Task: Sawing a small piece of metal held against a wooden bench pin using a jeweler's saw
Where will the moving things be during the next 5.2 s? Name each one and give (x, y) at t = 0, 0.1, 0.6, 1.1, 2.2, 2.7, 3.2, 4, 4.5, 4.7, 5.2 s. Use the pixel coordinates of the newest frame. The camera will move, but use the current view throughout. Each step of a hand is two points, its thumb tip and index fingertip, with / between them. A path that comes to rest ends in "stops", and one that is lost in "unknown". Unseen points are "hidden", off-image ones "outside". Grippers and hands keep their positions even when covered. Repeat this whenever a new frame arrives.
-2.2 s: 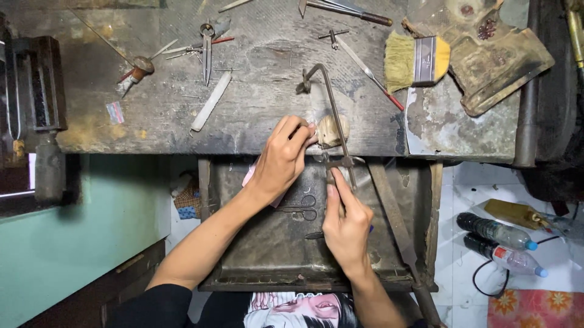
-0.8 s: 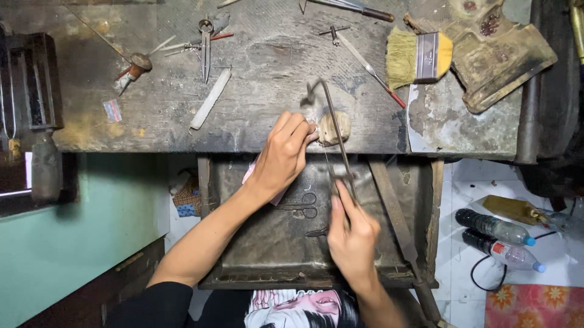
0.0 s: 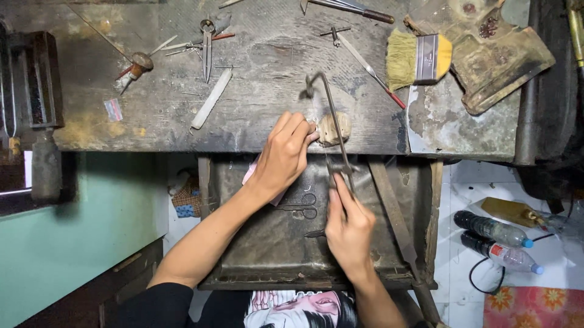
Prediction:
jeweler's saw: (341, 153) (340, 150) (345, 174) (344, 164) (344, 161) (344, 166) (360, 161) (343, 157) (340, 157) (338, 156) (335, 156)
left hand: (312, 130)/(306, 139) (312, 131)/(306, 139) (311, 130)/(306, 138) (312, 129)/(305, 139) (313, 130)/(307, 138) (312, 130)/(304, 140) (313, 131)/(309, 135) (311, 129)/(312, 119) (311, 130)/(312, 120) (312, 131)/(313, 122) (312, 129)/(309, 128)
right hand: (333, 198)/(338, 179) (331, 196)/(336, 177) (337, 214)/(340, 194) (336, 207)/(341, 188) (336, 205)/(340, 186) (336, 206)/(340, 187) (348, 209)/(355, 192) (337, 201)/(344, 184) (337, 197)/(340, 183) (336, 196)/(338, 182) (333, 194)/(336, 182)

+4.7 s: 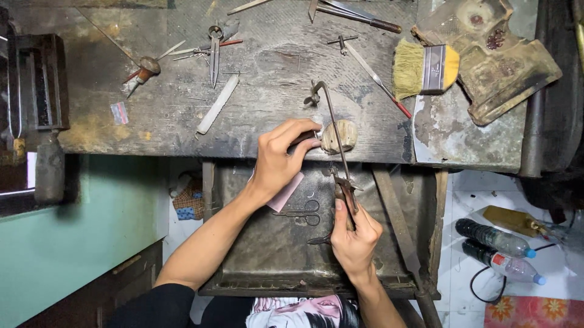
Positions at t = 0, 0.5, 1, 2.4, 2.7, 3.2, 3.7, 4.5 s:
jeweler's saw: (343, 164) (339, 164) (340, 162) (334, 152) (338, 167) (333, 149) (334, 173) (336, 173)
left hand: (318, 139)/(319, 130) (318, 137)/(315, 135) (316, 136)/(312, 139) (314, 133)/(307, 142) stops
right hand: (340, 204)/(343, 190) (337, 203)/(340, 190) (336, 202)/(339, 187) (328, 200)/(332, 183) (331, 208)/(333, 190) (326, 197)/(330, 182) (330, 212)/(330, 204) (327, 211)/(331, 194)

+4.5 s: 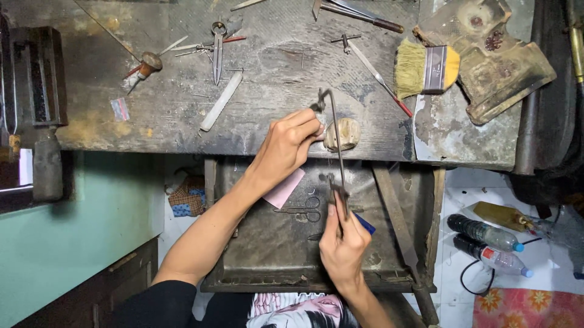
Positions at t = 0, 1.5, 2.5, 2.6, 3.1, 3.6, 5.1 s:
jeweler's saw: (339, 170) (338, 161) (337, 169) (336, 161) (336, 149) (337, 162) (344, 145)
left hand: (315, 130)/(309, 139) (322, 132)/(315, 141) (317, 129)/(309, 140) (317, 130)/(309, 140) (317, 130)/(310, 140) (317, 131)/(310, 142) (325, 140)/(325, 133)
right hand: (330, 208)/(334, 191) (335, 202)/(334, 182) (333, 206)/(332, 195) (333, 202)/(333, 189) (332, 193)/(334, 176) (332, 203)/(335, 184) (338, 191)/(344, 171)

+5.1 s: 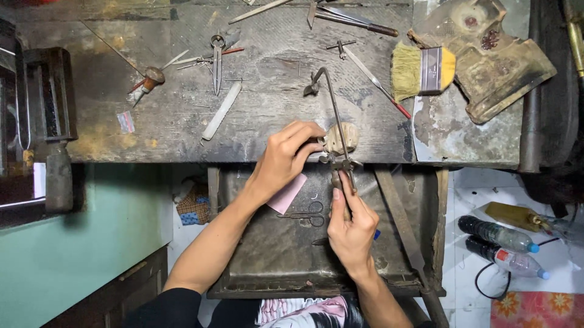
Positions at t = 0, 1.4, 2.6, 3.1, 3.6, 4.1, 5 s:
jeweler's saw: (342, 149) (339, 151) (341, 156) (341, 151) (343, 157) (340, 163) (363, 172)
left hand: (322, 144)/(322, 137) (320, 140)/(317, 148) (319, 141)/(315, 151) (319, 140)/(314, 152) (318, 141)/(313, 151) (318, 141)/(313, 153) (315, 141)/(318, 133)
right hand: (338, 194)/(343, 174) (340, 191)/(339, 177) (340, 197)/(339, 178) (340, 194)/(339, 175) (340, 198)/(340, 181) (340, 199)/(339, 186) (359, 208)/(366, 198)

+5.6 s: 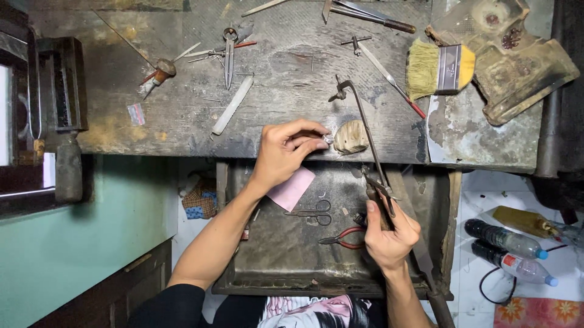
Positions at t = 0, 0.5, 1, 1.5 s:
jeweler's saw: (373, 166) (382, 164) (411, 156) (435, 159)
right hand: (373, 203)/(380, 192) (378, 204)/(379, 193) (422, 195)/(432, 179) (453, 212)/(481, 184)

